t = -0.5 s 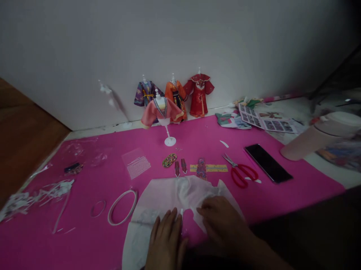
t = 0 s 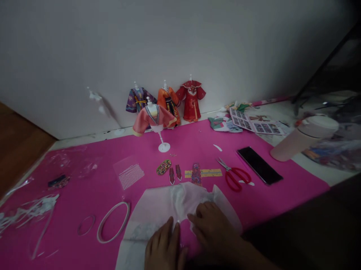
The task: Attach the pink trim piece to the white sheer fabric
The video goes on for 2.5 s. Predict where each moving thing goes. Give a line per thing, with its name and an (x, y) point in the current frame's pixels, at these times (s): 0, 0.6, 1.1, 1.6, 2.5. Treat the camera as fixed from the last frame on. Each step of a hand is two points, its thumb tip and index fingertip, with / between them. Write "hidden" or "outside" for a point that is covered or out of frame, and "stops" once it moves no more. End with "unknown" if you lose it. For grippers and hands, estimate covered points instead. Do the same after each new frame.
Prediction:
left hand: (181, 243)/(178, 226) (163, 193)/(167, 193) (153, 197)/(157, 198) (159, 205)/(161, 197) (162, 229)/(165, 217)
right hand: (195, 226)/(188, 222) (203, 196)/(202, 200) (209, 195)/(203, 188) (206, 193)/(199, 185) (207, 226)/(194, 216)

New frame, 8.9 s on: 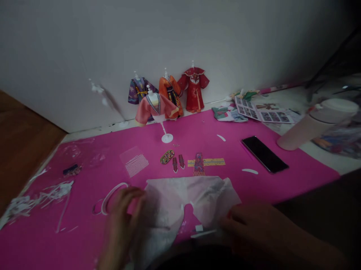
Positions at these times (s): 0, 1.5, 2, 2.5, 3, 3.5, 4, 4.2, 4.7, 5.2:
red-handled scissors: (217, 232) (231, 151) stops
small piece of white tape: (199, 228) hidden hidden hidden hidden hidden (184, 206) stops
right hand: (239, 238)/(230, 238) (229, 154)/(231, 154) (227, 155)/(227, 150) (215, 214)/(216, 219) (206, 235)/(203, 237) (198, 200)/(198, 205) (193, 197)/(191, 202) stops

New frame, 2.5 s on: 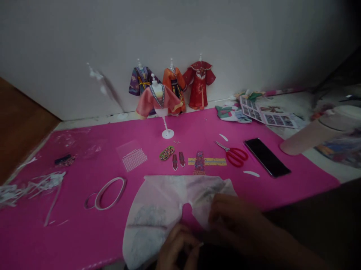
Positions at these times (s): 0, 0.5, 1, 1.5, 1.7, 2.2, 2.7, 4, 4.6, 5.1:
right hand: (216, 216)/(217, 222) (204, 237)/(202, 239) (198, 200)/(197, 205) (192, 196)/(190, 202) (192, 196)/(190, 201) (192, 196)/(191, 201) (191, 196)/(190, 200) (188, 198)/(188, 196) (194, 196)/(193, 195) (205, 197)/(202, 199)

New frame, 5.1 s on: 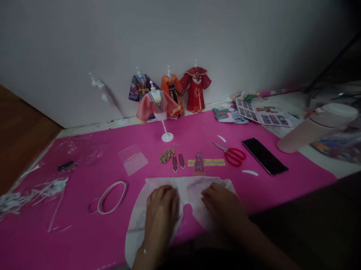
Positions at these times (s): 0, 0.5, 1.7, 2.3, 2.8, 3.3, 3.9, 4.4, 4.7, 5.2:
white sheer fabric: (185, 194) (186, 193) (182, 209) (183, 211) (186, 215) (187, 215) (183, 206) (188, 207) (189, 209) (190, 211)
left hand: (176, 198)/(179, 194) (176, 195)/(177, 201) (186, 196)/(182, 200) (190, 199)/(185, 206) (189, 208)/(184, 209) (189, 209)/(187, 211) (187, 193)/(188, 189) (192, 199)/(191, 201) (192, 202)/(192, 205) (194, 205)/(193, 208)
right hand: (205, 198)/(202, 200) (200, 197)/(200, 200) (188, 195)/(195, 197) (193, 197)/(198, 199) (194, 201)/(195, 201) (193, 202)/(196, 201) (192, 196)/(195, 201) (196, 203)/(196, 205) (197, 205)/(198, 207) (198, 206)/(199, 208)

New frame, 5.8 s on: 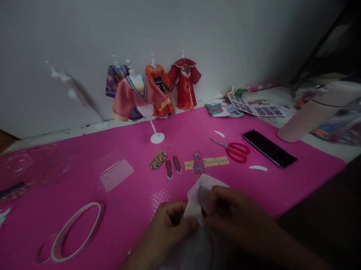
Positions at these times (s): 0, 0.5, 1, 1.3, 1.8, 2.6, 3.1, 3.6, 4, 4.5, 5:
white sheer fabric: (196, 236) (198, 238) (198, 241) (198, 241) (198, 242) (198, 240) (198, 242) (198, 243) (198, 243) (193, 233) (185, 228)
left hand: (203, 225)/(200, 226) (200, 230)/(201, 234) (201, 232)/(200, 235) (201, 233)/(198, 237) (202, 234)/(199, 237) (201, 229)/(198, 229) (201, 230)/(200, 231) (202, 232)/(202, 233) (202, 231)/(200, 232) (194, 218)/(190, 221) (176, 192)/(177, 190)
right hand: (208, 224)/(211, 223) (207, 231)/(214, 236) (208, 232)/(211, 235) (208, 233)/(210, 235) (207, 234)/(209, 236) (215, 234)/(220, 249) (213, 235)/(217, 251) (214, 232)/(217, 246) (213, 234)/(219, 241) (212, 225)/(211, 231) (206, 204)/(207, 210)

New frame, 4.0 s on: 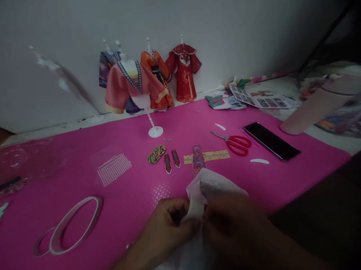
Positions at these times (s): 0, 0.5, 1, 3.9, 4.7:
white sheer fabric: (196, 236) (192, 227) (183, 222) (176, 232) (182, 225)
left hand: (201, 225)/(199, 226) (193, 212)/(189, 215) (175, 186)/(176, 184) unknown
right hand: (212, 227)/(218, 234) (211, 219)/(210, 225) (205, 198)/(206, 203) (198, 192)/(199, 199) (200, 194)/(198, 200)

